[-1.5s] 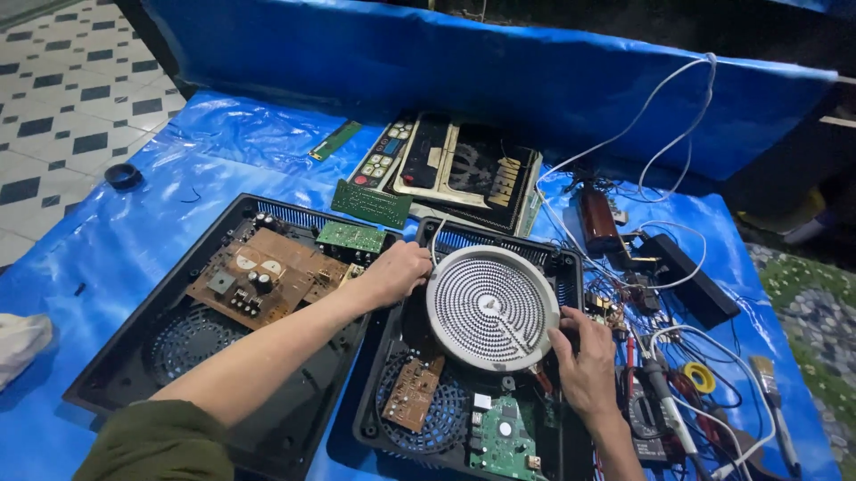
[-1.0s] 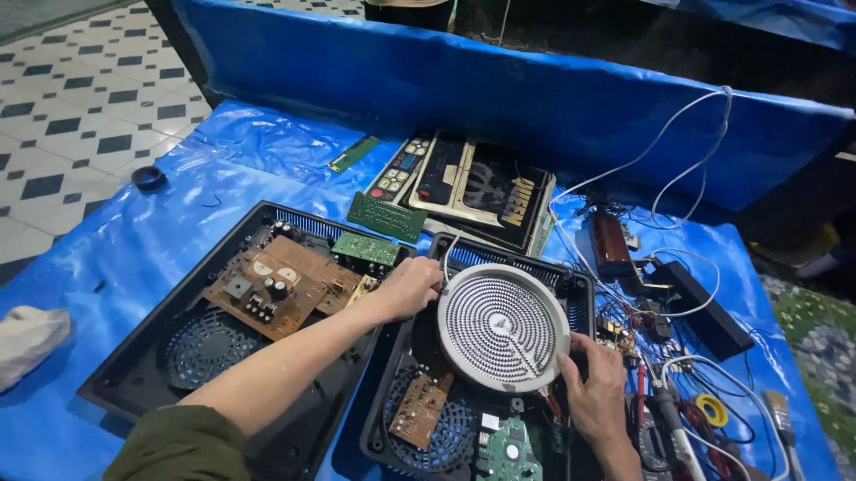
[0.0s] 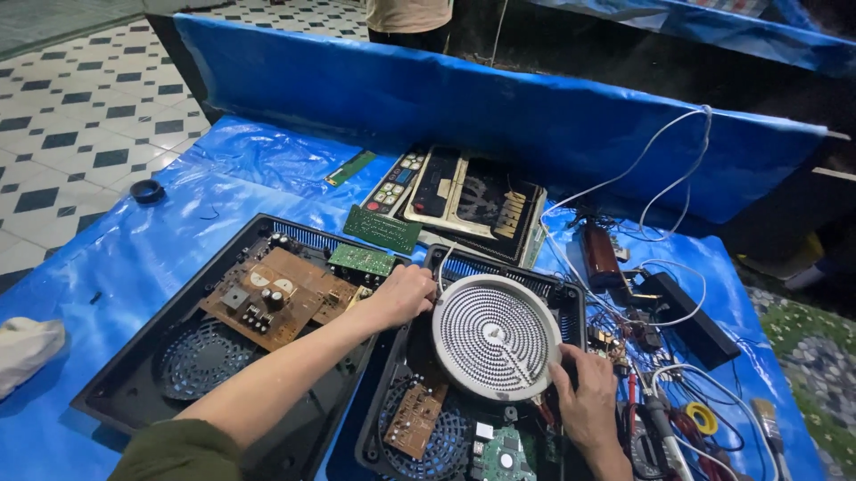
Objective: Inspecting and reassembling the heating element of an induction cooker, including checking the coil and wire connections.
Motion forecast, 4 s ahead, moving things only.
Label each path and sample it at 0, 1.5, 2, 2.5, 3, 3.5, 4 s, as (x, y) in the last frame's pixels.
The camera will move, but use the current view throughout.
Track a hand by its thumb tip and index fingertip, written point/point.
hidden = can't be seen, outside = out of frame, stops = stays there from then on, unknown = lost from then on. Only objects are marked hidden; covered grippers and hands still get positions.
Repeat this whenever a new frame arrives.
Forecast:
left hand: (426, 306)/(426, 298) (463, 344)/(465, 338) (487, 405)/(491, 393) stops
right hand: (551, 366)/(561, 350) (564, 387)/(567, 377) (509, 419)/(512, 416) (510, 419)/(515, 425) (509, 420)/(515, 422) (512, 421)/(513, 417) (510, 420)/(518, 425)

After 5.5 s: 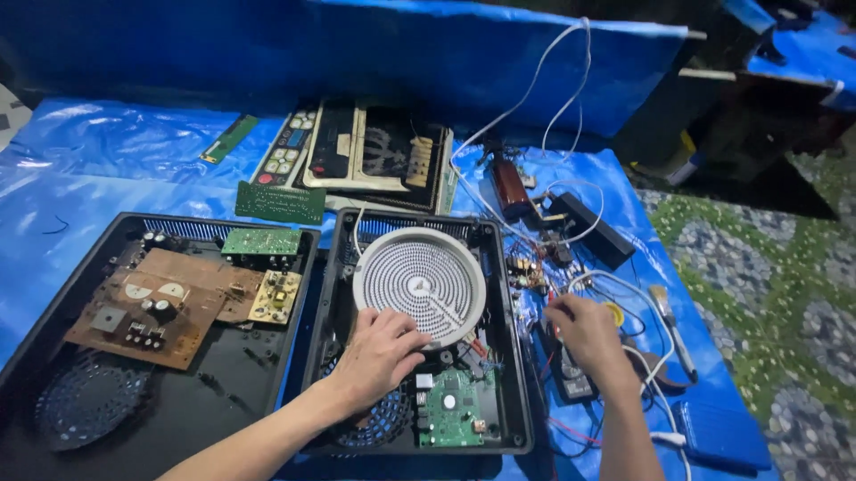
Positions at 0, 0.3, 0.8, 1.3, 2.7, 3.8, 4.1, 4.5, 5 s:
left hand: (420, 358)/(429, 339) (418, 361)/(427, 342) (417, 360)/(426, 340) (424, 323)/(422, 301) (368, 319)/(367, 298) (406, 360)/(413, 335) (400, 362)/(408, 338) stops
right hand: (549, 314)/(550, 314) (543, 312)/(543, 311) (530, 335)/(536, 337) (566, 260)/(587, 221) (535, 314)/(543, 313) (458, 371)/(462, 364) (448, 371)/(445, 361) (440, 368)/(435, 358) (441, 380)/(435, 369)

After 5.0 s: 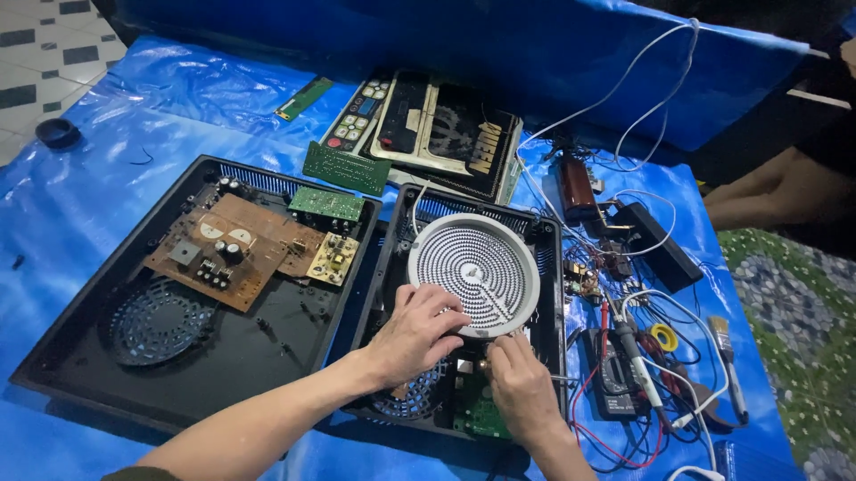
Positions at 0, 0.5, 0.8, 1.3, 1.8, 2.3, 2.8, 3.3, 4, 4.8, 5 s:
right hand: (492, 364)/(489, 353) (498, 360)/(495, 354) (494, 357)/(498, 353) (493, 350)/(502, 349) (489, 348)/(503, 351) (488, 347)/(505, 352) (499, 352)/(501, 346) (493, 351)/(504, 353) (500, 352)/(506, 349) (492, 349)/(508, 351) (498, 346)/(509, 350)

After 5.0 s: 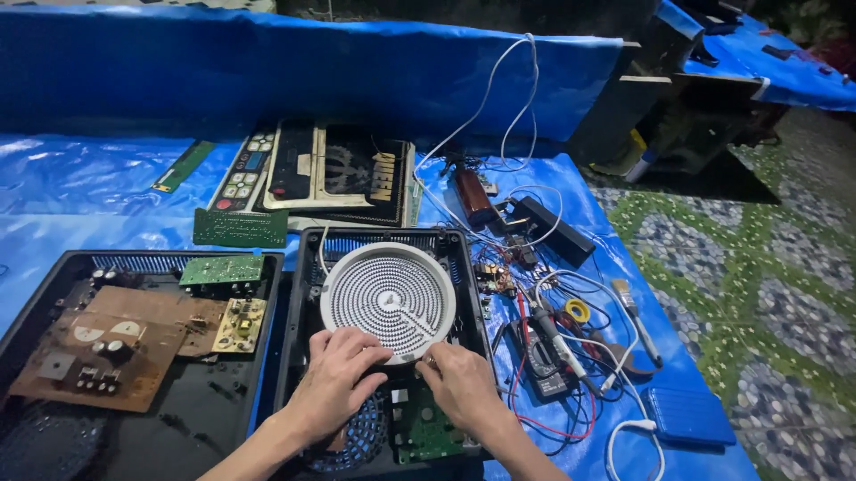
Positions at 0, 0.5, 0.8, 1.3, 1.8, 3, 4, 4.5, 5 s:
thin metal screwdriver: hidden hidden hidden (491, 381) (491, 384) (490, 395) (473, 321) (438, 334) (437, 335)
left hand: (382, 380)/(389, 357) (382, 379)/(389, 358) (382, 379)/(388, 357) (384, 379)/(391, 353) (382, 379)/(391, 352) (383, 383)/(383, 360) (379, 389)/(370, 331) stops
right hand: (422, 368)/(433, 369) (422, 367)/(435, 370) (422, 367)/(433, 367) (420, 366)/(430, 368) (420, 371)/(425, 367) (413, 368)/(425, 371) (462, 313)/(448, 330) (421, 329)/(417, 345) (422, 328)/(418, 341)

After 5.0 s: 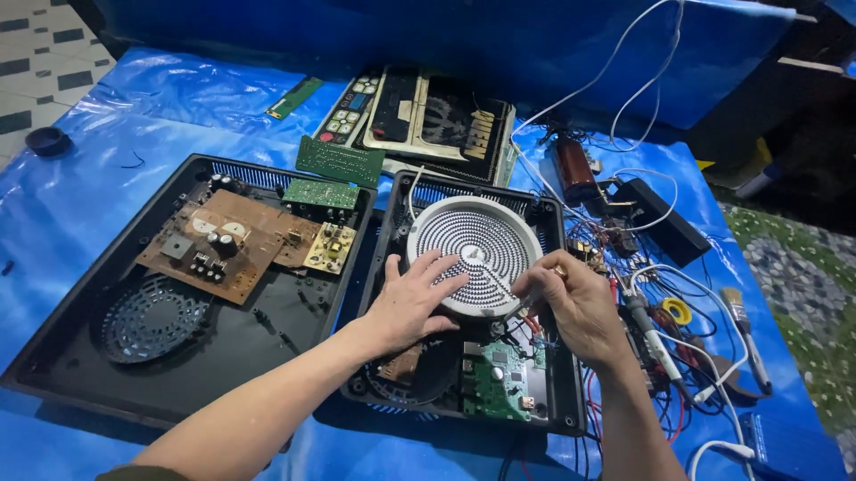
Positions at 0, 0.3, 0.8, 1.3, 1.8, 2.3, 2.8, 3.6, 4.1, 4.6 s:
right hand: (533, 267)/(522, 282) (533, 264)/(526, 276) (534, 280)/(523, 254) (534, 289)/(518, 261) (518, 288)/(511, 265) (525, 277)/(528, 264) (524, 273)/(527, 262) (532, 277)/(519, 263) (531, 288)/(506, 264) (531, 284)/(515, 272)

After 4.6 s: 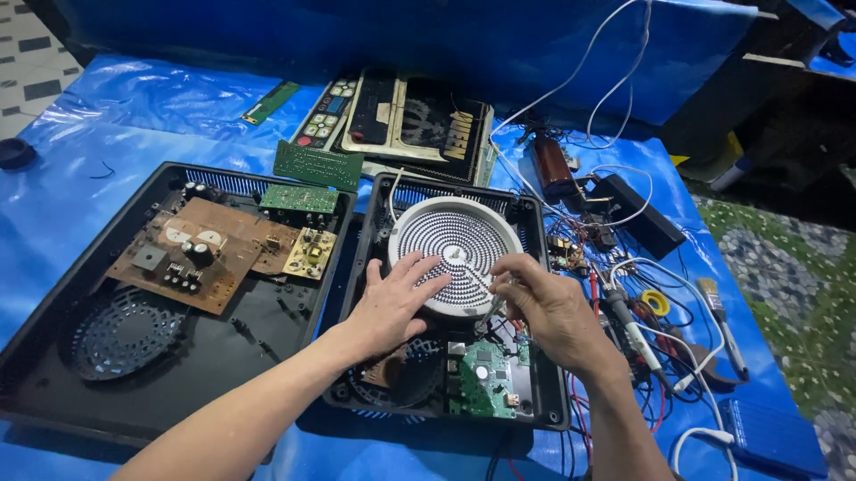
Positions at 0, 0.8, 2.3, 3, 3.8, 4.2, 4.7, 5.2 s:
left hand: (418, 324)/(447, 278) (420, 324)/(449, 277) (413, 325)/(443, 277) (444, 335)/(445, 277) (492, 214)/(485, 226) (491, 209)/(488, 220) (483, 209)/(478, 224) (485, 211)/(479, 223)
right hand: (502, 286)/(486, 275) (494, 280)/(490, 284) (572, 360)/(578, 364) (578, 309)/(581, 303) (521, 219)/(516, 218) (505, 219)/(505, 220) (499, 223)/(500, 222) (497, 224)/(500, 225)

